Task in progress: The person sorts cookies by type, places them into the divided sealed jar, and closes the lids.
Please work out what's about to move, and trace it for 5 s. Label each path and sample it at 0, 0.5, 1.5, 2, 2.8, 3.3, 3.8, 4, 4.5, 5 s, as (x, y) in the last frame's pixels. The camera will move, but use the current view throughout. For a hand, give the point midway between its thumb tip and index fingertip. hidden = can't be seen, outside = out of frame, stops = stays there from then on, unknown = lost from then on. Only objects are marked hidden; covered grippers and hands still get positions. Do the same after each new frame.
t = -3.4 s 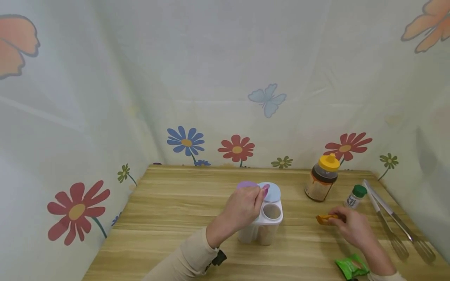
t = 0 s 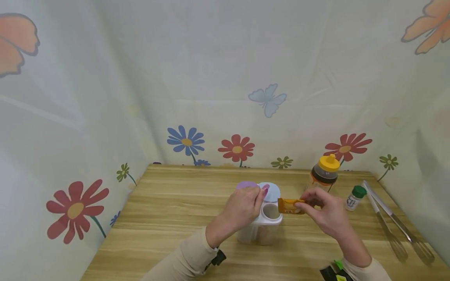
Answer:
orange cookie packet: (291, 206) (280, 208) (272, 210) (271, 211) (271, 214) (273, 214) (273, 214) (273, 214) hidden hidden
left hand: (257, 197) (257, 198) (257, 198) (256, 198) (260, 196) (266, 195) (267, 196) (269, 198) (272, 207) (274, 211)
right hand: (293, 200) (282, 203) (272, 207) (267, 212) (266, 223) (268, 220) (270, 207) (270, 205) stops

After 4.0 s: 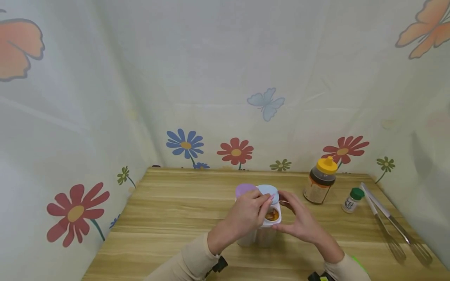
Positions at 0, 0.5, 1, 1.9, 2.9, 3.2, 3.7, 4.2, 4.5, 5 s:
left hand: (267, 200) (271, 209) (272, 213) (269, 220) (264, 218) (256, 213) (247, 208) (237, 202) stops

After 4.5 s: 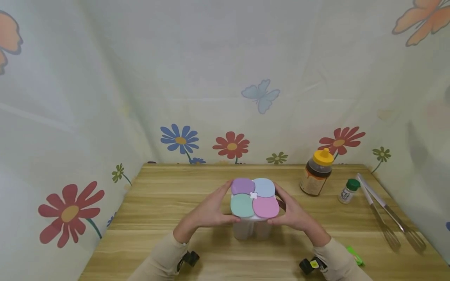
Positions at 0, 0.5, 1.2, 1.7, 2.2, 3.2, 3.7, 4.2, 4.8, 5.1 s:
left hand: (233, 197) (235, 197) (237, 198) (238, 199) (238, 200) (240, 203) (240, 204) (232, 201) (229, 197) (229, 194)
right hand: (262, 198) (263, 198) (263, 198) (264, 197) (264, 197) (265, 197) (265, 197) (269, 199) (269, 204) (268, 207)

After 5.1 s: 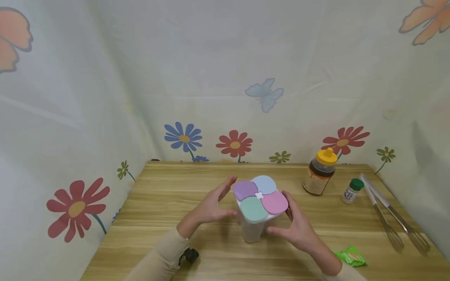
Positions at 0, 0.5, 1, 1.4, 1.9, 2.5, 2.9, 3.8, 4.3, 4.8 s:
left hand: (232, 193) (236, 190) (240, 191) (240, 191) (241, 192) (242, 194) (241, 196) (241, 198) (241, 200) (241, 203)
right hand: (271, 206) (268, 206) (265, 206) (267, 205) (268, 205) (268, 203) (268, 202) (268, 198) stops

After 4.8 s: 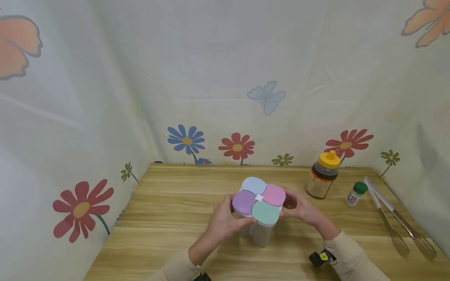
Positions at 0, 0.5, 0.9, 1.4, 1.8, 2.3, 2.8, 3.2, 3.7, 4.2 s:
right hand: (269, 198) (270, 197) (270, 197) (270, 195) (269, 194) (269, 193) (273, 194) (278, 195) (283, 196) (290, 200)

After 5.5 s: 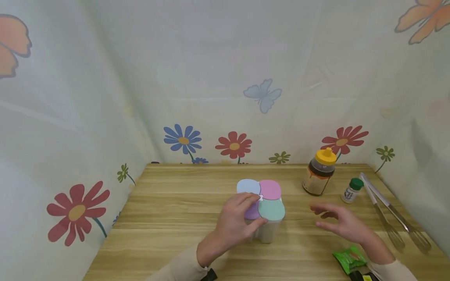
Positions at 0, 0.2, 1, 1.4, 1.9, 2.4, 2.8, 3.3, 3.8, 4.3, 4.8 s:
green cookie packet: (350, 259) (350, 259) (350, 259) (350, 259) (350, 259) (349, 260) (349, 261) (339, 253) (322, 233) (313, 227) (308, 223)
left hand: (259, 208) (261, 209) (265, 211) (266, 212) (267, 212) (268, 213) (267, 214) (264, 207) (263, 204) stops
right hand: (305, 212) (307, 216) (315, 231) (321, 240) (327, 247) (334, 254) (332, 253) (323, 243) (315, 225) (306, 214) (304, 213)

